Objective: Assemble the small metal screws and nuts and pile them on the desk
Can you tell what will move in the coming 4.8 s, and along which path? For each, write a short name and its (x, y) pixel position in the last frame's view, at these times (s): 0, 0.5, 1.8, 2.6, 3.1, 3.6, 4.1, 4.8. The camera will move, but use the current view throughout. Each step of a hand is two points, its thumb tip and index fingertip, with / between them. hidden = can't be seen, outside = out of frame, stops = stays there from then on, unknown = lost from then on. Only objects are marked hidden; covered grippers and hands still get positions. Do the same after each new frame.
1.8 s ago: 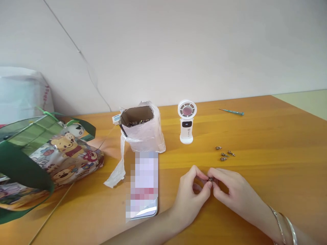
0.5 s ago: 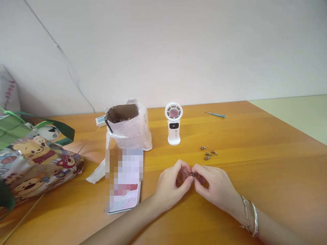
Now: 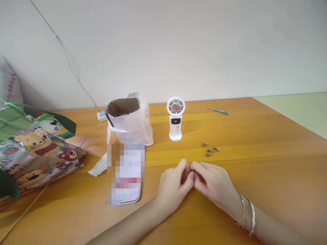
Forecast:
small metal screw and nut assembly: (193, 171) (192, 168) (195, 179) (192, 170) stops
left hand: (190, 175)/(187, 180) (190, 171)/(187, 176) (194, 178)/(193, 186) (190, 172)/(186, 179) (192, 172)/(193, 182) (192, 169)/(192, 182) (194, 169)/(195, 182) (192, 170)/(192, 184)
right hand: (197, 175)/(197, 180) (196, 172)/(192, 173) (199, 185)/(200, 182) (196, 175)/(198, 179) (199, 171)/(199, 178) (197, 170)/(199, 177) (198, 170)/(197, 178) (197, 172)/(198, 177)

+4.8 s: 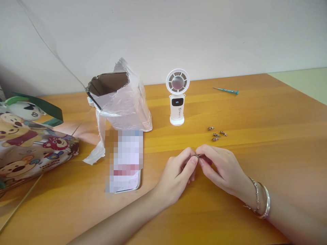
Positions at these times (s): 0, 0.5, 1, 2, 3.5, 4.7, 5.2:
small metal screw and nut assembly: (198, 156) (198, 156) (199, 165) (196, 160) hidden (199, 162) (200, 164)
left hand: (197, 157)/(195, 172) (197, 159)/(196, 169) (198, 168)/(195, 173) (190, 160)/(188, 161) (196, 157)/(194, 169) (195, 163)/(192, 168) (194, 163)/(193, 169)
right hand: (201, 159)/(202, 165) (201, 160)/(196, 157) (201, 166)/(202, 169) (200, 162)/(200, 163) (201, 158)/(203, 167) (199, 163)/(201, 164) (199, 167)/(199, 170)

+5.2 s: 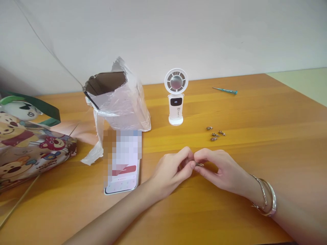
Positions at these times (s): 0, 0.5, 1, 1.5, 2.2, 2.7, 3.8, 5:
small metal screw and nut assembly: (198, 164) (197, 158) (196, 157) (195, 156) (194, 156) (195, 156) (191, 158) (196, 164)
left hand: (193, 163)/(192, 169) (195, 158)/(193, 166) (194, 156)/(194, 166) (191, 160)/(189, 163) (189, 161)/(187, 163) (191, 159)/(190, 158) (190, 159)/(188, 165) (189, 167)/(187, 168)
right hand: (198, 167)/(197, 170) (198, 160)/(197, 162) (197, 158)/(196, 158) (197, 161)/(194, 158) (204, 155)/(199, 158) (196, 159)/(198, 162) (194, 158)/(194, 163) (200, 165)/(198, 167)

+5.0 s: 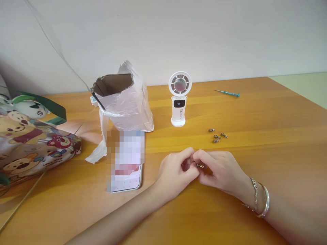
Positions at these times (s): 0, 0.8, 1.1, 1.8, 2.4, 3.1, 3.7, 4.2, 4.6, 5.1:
small metal screw and nut assembly: (199, 165) (198, 162) (199, 164) (199, 163) (200, 160) (198, 157) (193, 157) (188, 156) (189, 156) (192, 154)
left hand: (191, 167)/(189, 169) (191, 164)/(193, 164) (192, 165)/(192, 166) (196, 161)/(194, 167) (197, 160)/(195, 165) (195, 159)/(193, 163) (191, 160)/(192, 158) (188, 157)/(189, 154) (183, 158)/(188, 154) (187, 155)/(190, 154)
right hand: (202, 166)/(200, 168) (198, 165)/(201, 164) (198, 167)/(202, 166) (198, 163)/(199, 164) (199, 162)/(199, 162) (201, 160)/(200, 159) (204, 153)/(203, 153) (200, 156)/(197, 154) (201, 156)/(196, 153) (201, 154)/(201, 155)

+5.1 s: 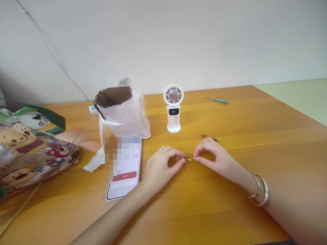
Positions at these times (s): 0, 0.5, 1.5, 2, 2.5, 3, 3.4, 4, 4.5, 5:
small metal screw and nut assembly: (187, 159) (189, 160) (189, 158) (189, 160) (190, 161) (192, 155) (212, 129) (209, 133) (213, 129) (213, 129)
left hand: (183, 159)/(186, 158) (184, 161)/(187, 159) (186, 160)/(189, 161) (187, 163)/(187, 164) (187, 163)/(186, 163) (187, 162)/(189, 156) (179, 166)/(190, 170) (149, 133)/(158, 132) (120, 107)/(128, 111) (117, 106)/(123, 110)
right hand: (196, 158)/(195, 159) (196, 159)/(195, 161) (195, 159)/(194, 160) (193, 160)/(193, 163) (193, 161)/(190, 162) (198, 155)/(191, 154) (213, 131)/(211, 129) (215, 133)/(214, 133) (219, 133)/(216, 133) (219, 133)/(215, 135)

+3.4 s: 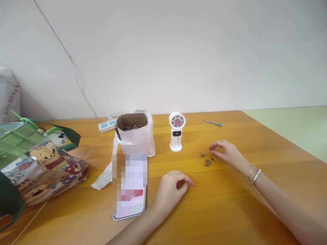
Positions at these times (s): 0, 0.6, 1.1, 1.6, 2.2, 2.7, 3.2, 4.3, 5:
small metal screw and nut assembly: hidden hidden hidden hidden (144, 119) (195, 178) (195, 179) (196, 175) (198, 177)
left hand: (184, 184)/(194, 188) (165, 153)/(170, 152) (136, 128)/(141, 131) (132, 128)/(137, 131) (144, 122)/(144, 120) (192, 179)/(193, 173) (196, 181)/(193, 184) (196, 176)/(194, 182) (196, 178)/(197, 184)
right hand: (212, 151)/(211, 149) (214, 153)/(213, 152) (218, 153)/(215, 153) (217, 153)/(214, 154) (217, 155)/(213, 154) (198, 184)/(194, 180) (197, 180)/(196, 182) (198, 179)/(199, 181) (200, 179)/(194, 179)

